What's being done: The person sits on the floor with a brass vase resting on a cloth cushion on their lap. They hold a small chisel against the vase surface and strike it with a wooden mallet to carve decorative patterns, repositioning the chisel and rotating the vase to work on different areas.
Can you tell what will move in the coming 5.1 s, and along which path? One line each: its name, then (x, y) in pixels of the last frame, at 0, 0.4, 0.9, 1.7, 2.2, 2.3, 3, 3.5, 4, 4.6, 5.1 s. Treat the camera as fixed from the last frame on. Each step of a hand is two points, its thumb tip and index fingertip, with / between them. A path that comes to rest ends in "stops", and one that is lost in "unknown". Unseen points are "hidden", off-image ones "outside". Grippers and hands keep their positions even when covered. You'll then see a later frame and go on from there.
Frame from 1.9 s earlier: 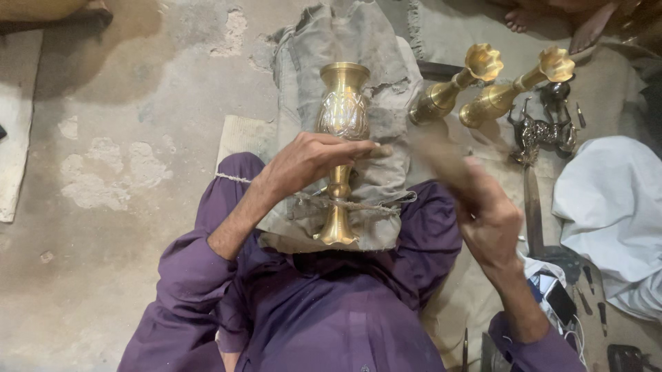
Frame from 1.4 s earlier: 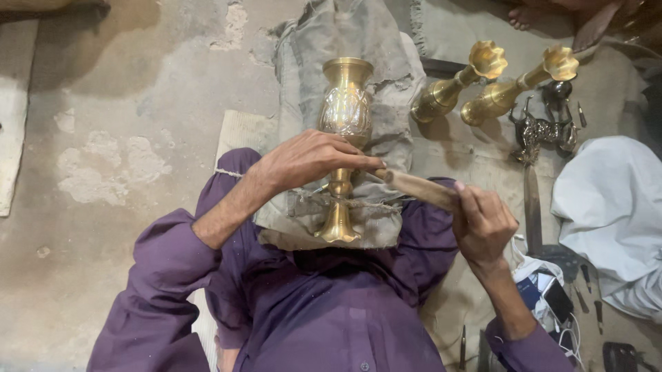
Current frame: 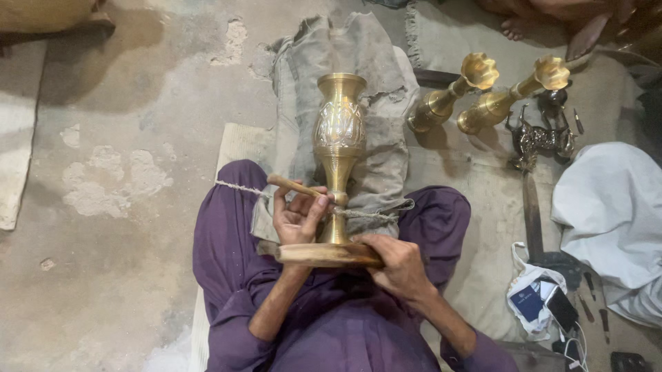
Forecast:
small chisel: (299, 188) (286, 180) (301, 141) (320, 141) (322, 145) (318, 140) (319, 158) (318, 155) (317, 151) (320, 152) (322, 153)
flat wooden mallet: (336, 255) (326, 271) (454, 215) (426, 127) (445, 120) (425, 110) (459, 134) (456, 139) (455, 123) (435, 138) (429, 133)
left hand: (319, 196)/(298, 178) (309, 190)/(286, 172) (319, 159)/(291, 126) (335, 158)/(316, 128) (333, 159)/(316, 131) (334, 159)/(315, 131) (333, 164)/(312, 143) (329, 168)/(305, 149) (336, 164)/(312, 140) (334, 164)/(312, 145) (337, 163)/(318, 139)
right hand: (365, 262)/(361, 237) (359, 268)/(342, 245) (388, 231)/(399, 222) (444, 150)/(425, 106) (439, 123)/(403, 94) (426, 120)/(404, 76) (445, 126)/(393, 107) (427, 131)/(368, 116) (453, 128)/(419, 89) (424, 124)/(385, 107) (432, 132)/(406, 95)

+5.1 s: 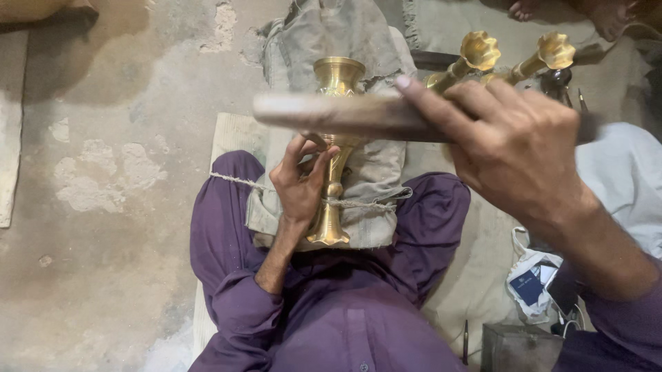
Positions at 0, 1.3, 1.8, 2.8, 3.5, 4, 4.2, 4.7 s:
small chisel: (318, 142) (341, 135) (368, 140) (300, 179) (313, 132) (341, 132) (343, 132) (331, 134)
flat wooden mallet: (426, 119) (455, 142) (445, 153) (333, 236) (465, 201) (421, 137) (434, 138) (463, 129)
left hand: (334, 151)/(313, 127) (343, 156)/(344, 121) (346, 158)/(367, 128) (321, 191)/(299, 168) (325, 154)/(310, 120) (337, 157)/(338, 120) (338, 158)/(338, 120) (334, 155)/(322, 120)
right hand: (429, 118)/(401, 78) (478, 150)/(448, 111) (465, 183)/(465, 137) (356, 253)/(356, 224) (392, 216)/(407, 203) (426, 176)/(438, 128) (445, 165)/(437, 116) (453, 132)/(435, 97)

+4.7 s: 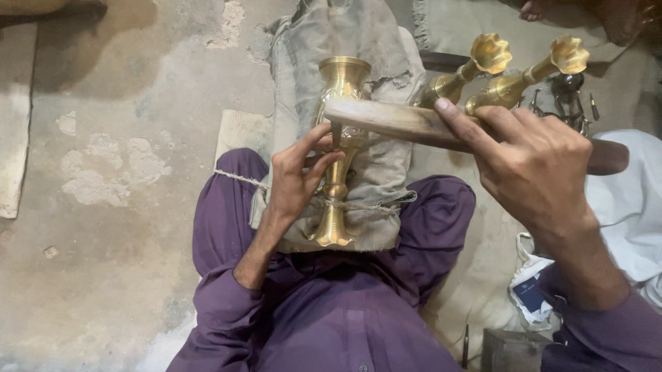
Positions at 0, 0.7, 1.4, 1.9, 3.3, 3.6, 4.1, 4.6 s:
small chisel: (336, 134) (317, 142) (330, 143) (327, 142) (363, 135) (370, 139) (377, 151) (371, 146)
flat wooden mallet: (471, 133) (469, 130) (474, 131) (473, 147) (456, 153) (451, 167) (442, 179) (449, 172)
left hand: (339, 156)/(328, 120) (333, 157)/(308, 129) (334, 160)/(320, 127) (334, 163)/(327, 135) (347, 159)/(361, 124) (342, 160)/(368, 127) (337, 158)/(376, 136) (344, 162)/(371, 131)
right hand: (461, 136)/(444, 100) (436, 120)/(396, 99) (448, 122)/(413, 91) (471, 145)/(438, 116) (457, 179)/(471, 131) (460, 189)/(459, 143) (446, 197)/(459, 164) (461, 193)/(466, 153)

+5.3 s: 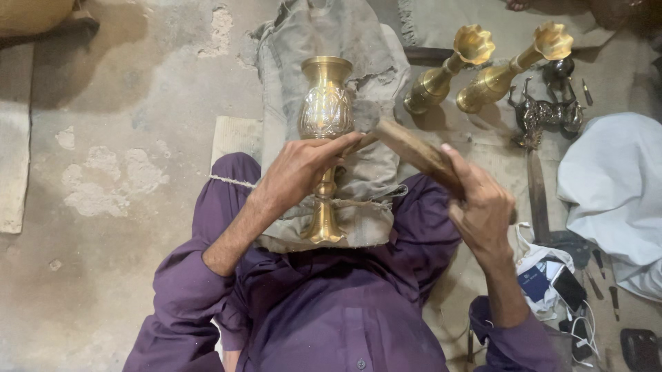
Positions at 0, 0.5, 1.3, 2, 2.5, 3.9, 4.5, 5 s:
engraved brass vase: (326, 131) (326, 131) (326, 131) (326, 131) (326, 131) (335, 138) (332, 138) (326, 148)
small chisel: (360, 144) (356, 141) (218, 176) (196, 101) (159, 201) (211, 173) (223, 169) (283, 190)
flat wooden mallet: (440, 168) (445, 179) (399, 270) stops
thin twisted rope: (319, 200) (319, 200) (312, 188) (308, 163) (297, 181) (307, 167) (308, 172) (319, 176)
left hand: (340, 163)/(359, 131) (338, 158)/(350, 127) (233, 163)/(228, 153) (193, 71)/(217, 87) (200, 195)/(188, 207) (236, 157)/(235, 152) (250, 157)/(243, 150) (303, 186)/(306, 166)
right hand: (453, 186)/(460, 145) (456, 204)/(448, 152) (413, 214)/(417, 197) (417, 186)/(413, 178) (386, 216)/(383, 200) (318, 225)/(307, 219) (312, 244)/(304, 226) (365, 197)/(362, 176)

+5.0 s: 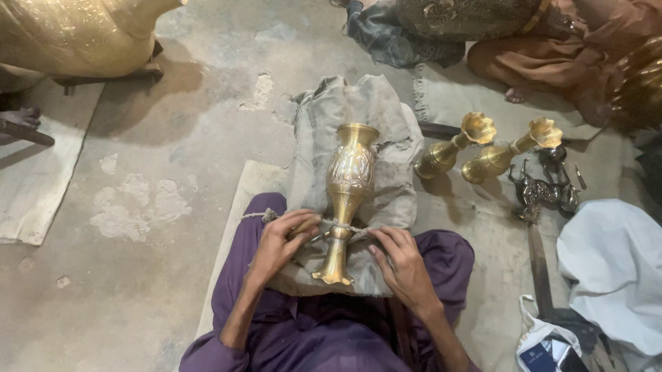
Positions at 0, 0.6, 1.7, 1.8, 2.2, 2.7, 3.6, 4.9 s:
small chisel: (295, 234) (294, 242) (303, 192) (304, 188) (329, 182) (348, 185) (355, 184) (358, 187)
flat wooden mallet: (399, 322) (399, 322) (399, 322) (399, 322) (399, 322) (409, 329) (468, 210) (450, 202)
thin twisted rope: (333, 224) (330, 239) stops
left hand: (314, 232)/(319, 214) (314, 237)/(316, 222) (314, 207)/(302, 174) (316, 206)/(303, 173) (334, 204)/(329, 166) (343, 199)/(348, 170) (347, 202)/(354, 175) (348, 206)/(357, 178)
right hand: (372, 250)/(371, 230) (371, 262)/(374, 244) (349, 291)/(346, 268) (365, 297)/(367, 267) (394, 304)/(420, 285) (397, 312)/(409, 294) (470, 235)/(476, 185) (464, 228)/(466, 177)

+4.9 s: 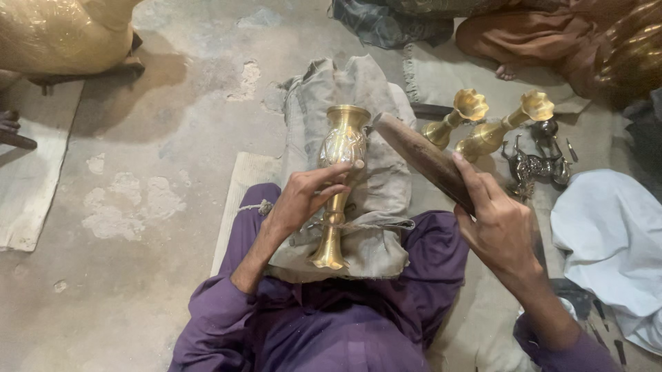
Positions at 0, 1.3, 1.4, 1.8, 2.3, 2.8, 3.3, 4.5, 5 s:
small chisel: (353, 172) (352, 177) (354, 175) (352, 177) (351, 176) (349, 177) (344, 180) (338, 166) (331, 170)
flat wooden mallet: (447, 178) (445, 182) (438, 177) (445, 183) (437, 179) (435, 174) (429, 175) (444, 173) (426, 153)
left hand: (344, 191)/(351, 162) (342, 194)/(349, 166) (343, 193)/(349, 166) (341, 196)/(348, 168) (341, 197)/(348, 169) (341, 197)/(348, 169) (339, 197)/(344, 171) (341, 184)/(335, 153) (341, 183)/(332, 155)
right hand: (461, 205)/(461, 154) (463, 192)/(430, 155) (454, 195)/(442, 147) (464, 191)/(433, 155) (461, 192)/(443, 150) (448, 192)/(436, 140) (452, 192)/(426, 149) (448, 188)/(428, 147) (445, 173)/(424, 125)

